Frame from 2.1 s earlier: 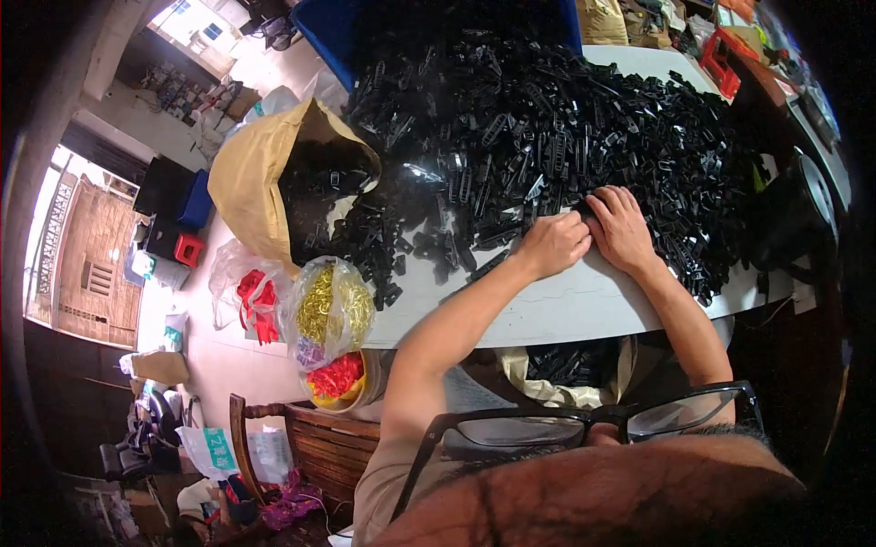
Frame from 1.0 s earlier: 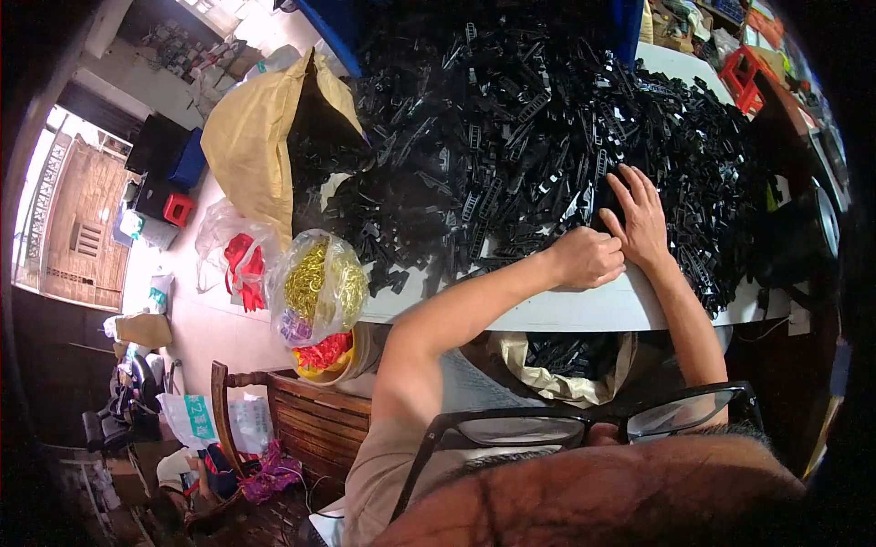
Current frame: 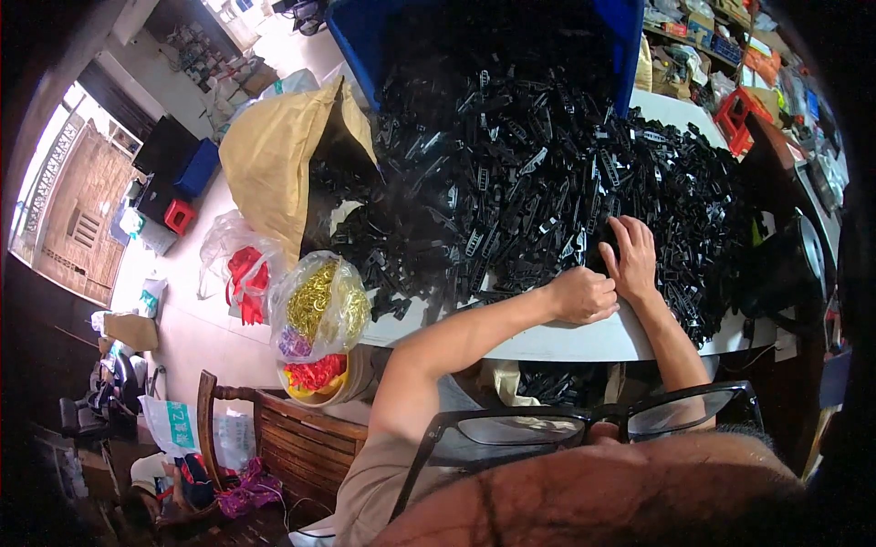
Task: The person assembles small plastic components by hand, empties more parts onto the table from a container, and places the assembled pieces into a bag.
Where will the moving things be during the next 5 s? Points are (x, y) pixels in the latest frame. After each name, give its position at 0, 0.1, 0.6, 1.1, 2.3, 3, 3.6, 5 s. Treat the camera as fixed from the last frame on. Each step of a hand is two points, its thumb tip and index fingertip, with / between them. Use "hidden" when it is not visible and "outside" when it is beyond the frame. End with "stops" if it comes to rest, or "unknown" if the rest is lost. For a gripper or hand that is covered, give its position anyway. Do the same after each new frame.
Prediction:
long black plastic clip: hidden hidden hidden hidden (592, 290) (576, 305) (557, 324) hidden
small black clip lever: hidden hidden hidden hidden hidden (615, 289) (583, 329) hidden
left hand: (613, 310)/(600, 302) (614, 311)/(600, 303) (609, 306)/(597, 303) (586, 341)/(575, 339) (588, 316)/(580, 308) (566, 316)/(566, 299) (548, 332)/(549, 318) (519, 428)/(528, 407)
right hand: (605, 245)/(614, 218) (607, 246)/(616, 219) (683, 304)/(703, 289) (641, 289)/(674, 263) (624, 326)/(629, 310) (612, 300)/(614, 286) (584, 336)/(589, 324) (553, 435)/(555, 412)

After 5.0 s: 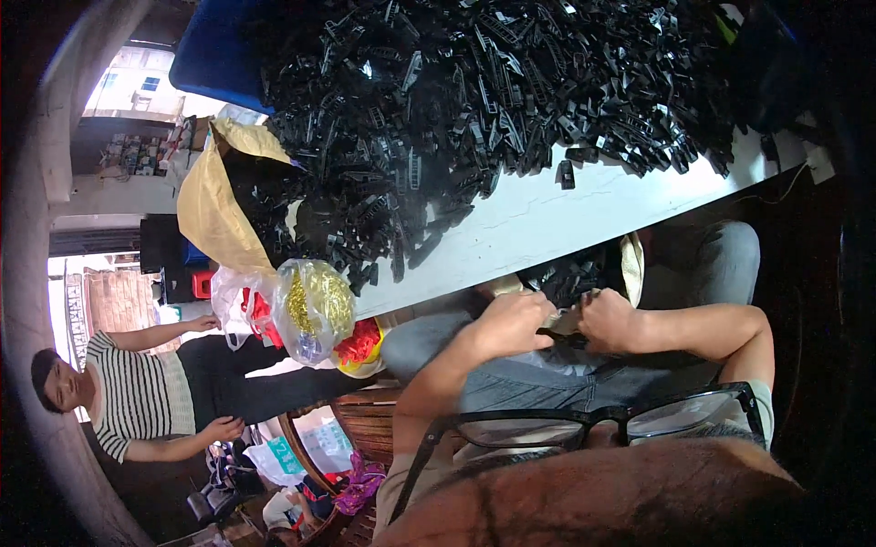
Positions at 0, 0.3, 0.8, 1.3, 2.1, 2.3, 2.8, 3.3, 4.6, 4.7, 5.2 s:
cream woven sack: (568, 287) (569, 282) (571, 299) (560, 283) (564, 286) (561, 289) (565, 296) (572, 315) stops
long black plastic clip: hidden hidden hidden hidden hidden hidden hidden hidden (521, 221) (531, 222) (545, 231)
small black clip lever: hidden hidden hidden hidden hidden hidden hidden hidden (579, 199) (579, 202) (570, 224)
left hand: (545, 343)/(548, 317) (544, 336)/(546, 305) (562, 366)/(561, 352) (485, 269)/(473, 260) (499, 272)/(500, 270) (484, 274)/(485, 272) (501, 292)/(501, 276) (492, 293)/(472, 287) (514, 227)/(516, 198) (521, 231)/(527, 206) (540, 243)/(538, 224)
right hand: (591, 335)/(585, 310) (595, 325)/(582, 296) (618, 360)/(616, 349) (541, 259)/(553, 228) (594, 193)/(595, 180) (619, 204)/(616, 200) (628, 234)/(630, 240) (617, 243)/(629, 226) (574, 205)/(581, 188) (573, 209)/(579, 188) (576, 238)/(573, 219)

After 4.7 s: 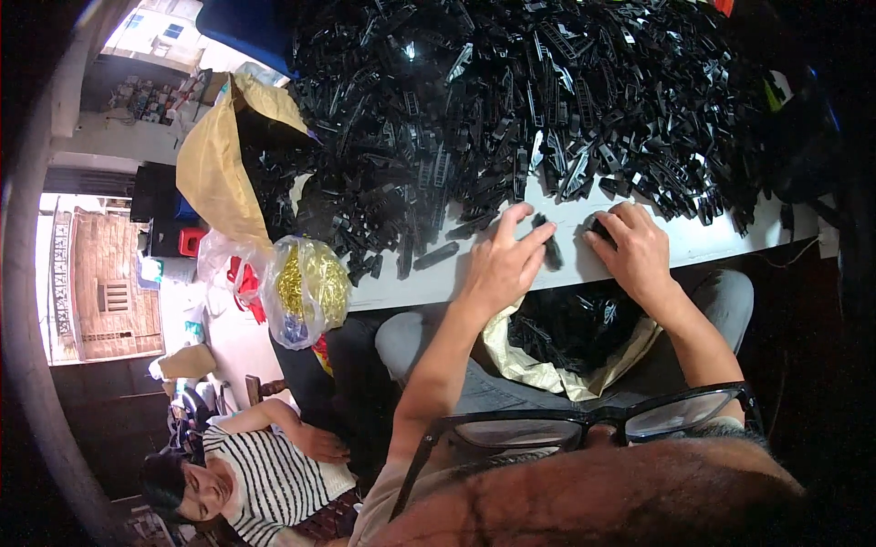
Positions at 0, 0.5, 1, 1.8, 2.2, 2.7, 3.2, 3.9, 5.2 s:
long black plastic clip: (547, 241) (559, 253) (556, 262) (568, 272) (568, 272) hidden hidden hidden hidden
small black clip lever: (600, 230) (587, 251) hidden hidden hidden hidden hidden hidden hidden
long black plastic clip: hidden hidden hidden (546, 220) (543, 224) (545, 231) (552, 242) (556, 244) (574, 269)
small black clip lever: hidden hidden hidden hidden hidden (613, 189) (611, 190) (612, 225) hidden
left hand: (537, 248)/(548, 225) (553, 264)/(554, 244) (562, 272)/(562, 253) (552, 234)/(542, 219) (542, 237)/(533, 219) (535, 242)/(531, 225) (541, 254)/(542, 236) (543, 255)/(544, 236) (514, 259)/(503, 238)
right hand: (592, 236)/(602, 216) (590, 266)/(591, 246) (578, 268)/(579, 242) (595, 233)/(586, 202) (625, 209)/(613, 177) (584, 233)/(587, 218) (600, 226)/(600, 204) (603, 230)/(620, 217) (617, 200)/(610, 174)

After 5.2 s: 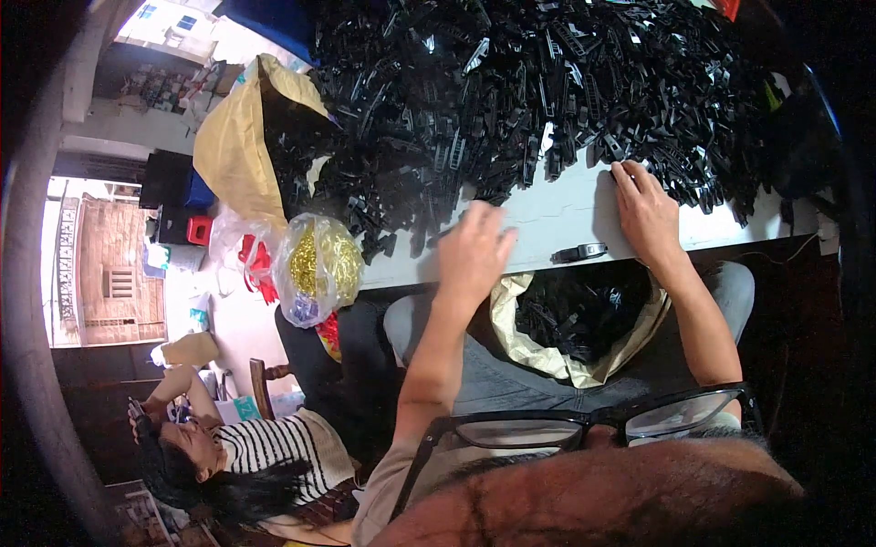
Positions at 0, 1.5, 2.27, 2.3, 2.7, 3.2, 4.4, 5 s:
small black clip lever: (623, 167) (585, 231) hidden hidden hidden hidden hidden hidden
long black plastic clip: hidden hidden hidden hidden (531, 198) (561, 225) (572, 239) (592, 266)
small black clip lever: hidden hidden (624, 174) (623, 174) (625, 175) (607, 204) hidden hidden
long black plastic clip: hidden hidden hidden hidden hidden hidden (557, 195) (579, 223)
small black clip lever: hidden hidden hidden hidden hidden hidden (605, 199) (593, 227)
left hand: (522, 242)/(513, 222) (551, 244)/(550, 225) (509, 211)/(501, 193) (510, 211)/(502, 194) (526, 217)/(518, 203) (551, 232)/(549, 216) (540, 203)/(550, 184) (560, 236)/(559, 213)
right hand: (621, 189)/(614, 164) (586, 242)/(579, 222) (622, 196)/(622, 184) (620, 196)/(620, 184) (611, 204)/(610, 195) (604, 211)/(607, 196) (605, 209)/(615, 200) (592, 233)/(592, 215)

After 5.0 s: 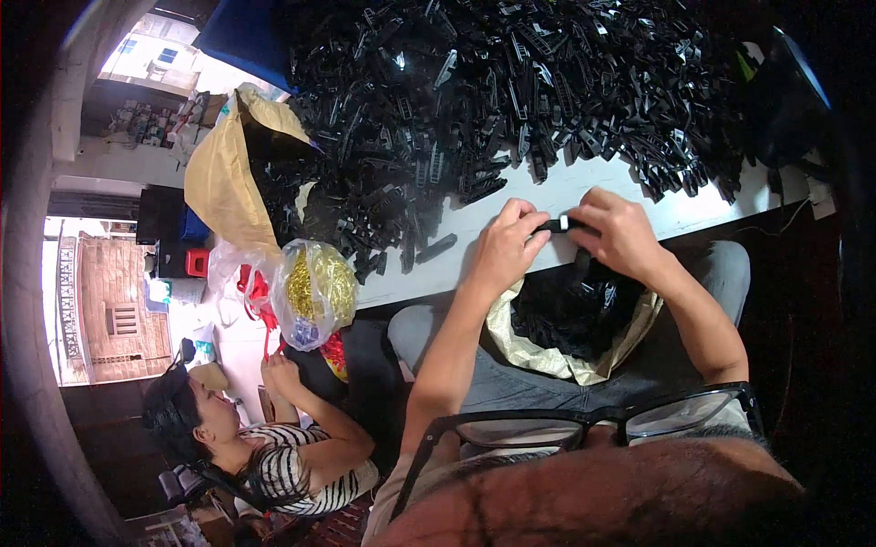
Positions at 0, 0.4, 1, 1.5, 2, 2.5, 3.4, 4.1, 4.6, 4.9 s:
long black plastic clip: (550, 224) (555, 225) (582, 258) (582, 258) (582, 258) hidden hidden hidden hidden hidden
long black plastic clip: hidden hidden hidden (537, 211) (546, 223) (544, 213) (562, 251) stops
small black clip lever: hidden hidden hidden (580, 178) (591, 160) (583, 170) hidden hidden hidden hidden
small black clip lever: hidden hidden hidden hidden hidden hidden hidden (584, 192) (576, 200) (567, 209)
left hand: (547, 237)/(543, 214) (544, 238)/(542, 220) (552, 193)/(540, 165) (534, 223)/(524, 196) (532, 223)/(541, 205) (535, 225)/(530, 209) (546, 213)/(542, 184) (535, 216)/(529, 205) (533, 213)/(543, 190) (543, 221)/(544, 197)
right hand: (578, 230)/(577, 212) (576, 236)/(573, 220) (595, 169)/(584, 142) (595, 188)/(582, 167) (598, 169)/(601, 156) (590, 183)/(589, 163) (577, 188)/(573, 171) (584, 200)/(589, 187) (574, 209)/(578, 193) (567, 219)/(565, 201)

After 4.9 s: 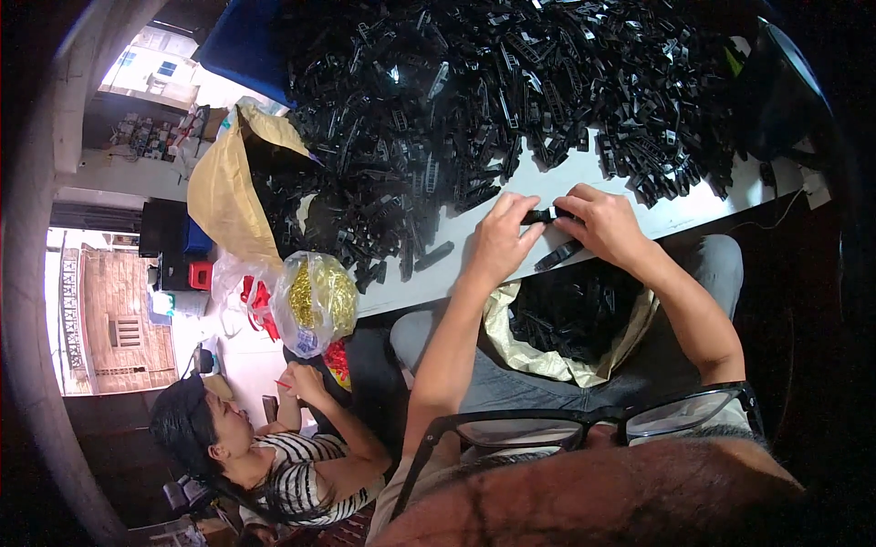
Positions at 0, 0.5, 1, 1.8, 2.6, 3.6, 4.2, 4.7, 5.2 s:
long black plastic clip: (538, 216) (538, 228) (561, 264) (561, 264) (561, 264) hidden hidden hidden hidden
long black plastic clip: hidden hidden (505, 205) (530, 227) (537, 228) (569, 262) hidden hidden hidden
small black clip lever: hidden hidden hidden (561, 203) (563, 229) hidden hidden hidden hidden
long black plastic clip: hidden hidden (558, 183) (564, 180) (564, 180) (569, 179) (544, 221) (543, 228) (544, 234)
small black clip lever: hidden hidden hidden hidden hidden hidden (587, 190) (563, 221) (558, 229)
left hand: (539, 226)/(539, 202) (544, 238)/(541, 223) (500, 217)/(493, 199) (528, 239)/(519, 222) (530, 237)/(529, 219) (564, 220)/(560, 199) (538, 233)/(532, 215) (543, 238)/(540, 221) (551, 242)/(548, 228)
right hand: (563, 223)/(560, 206) (562, 221)/(567, 207) (572, 198)/(573, 180) (568, 218)/(561, 200) (563, 237)/(563, 220) (605, 177)/(607, 162) (591, 194)/(598, 185) (570, 231)/(568, 215) (564, 241)/(560, 223)

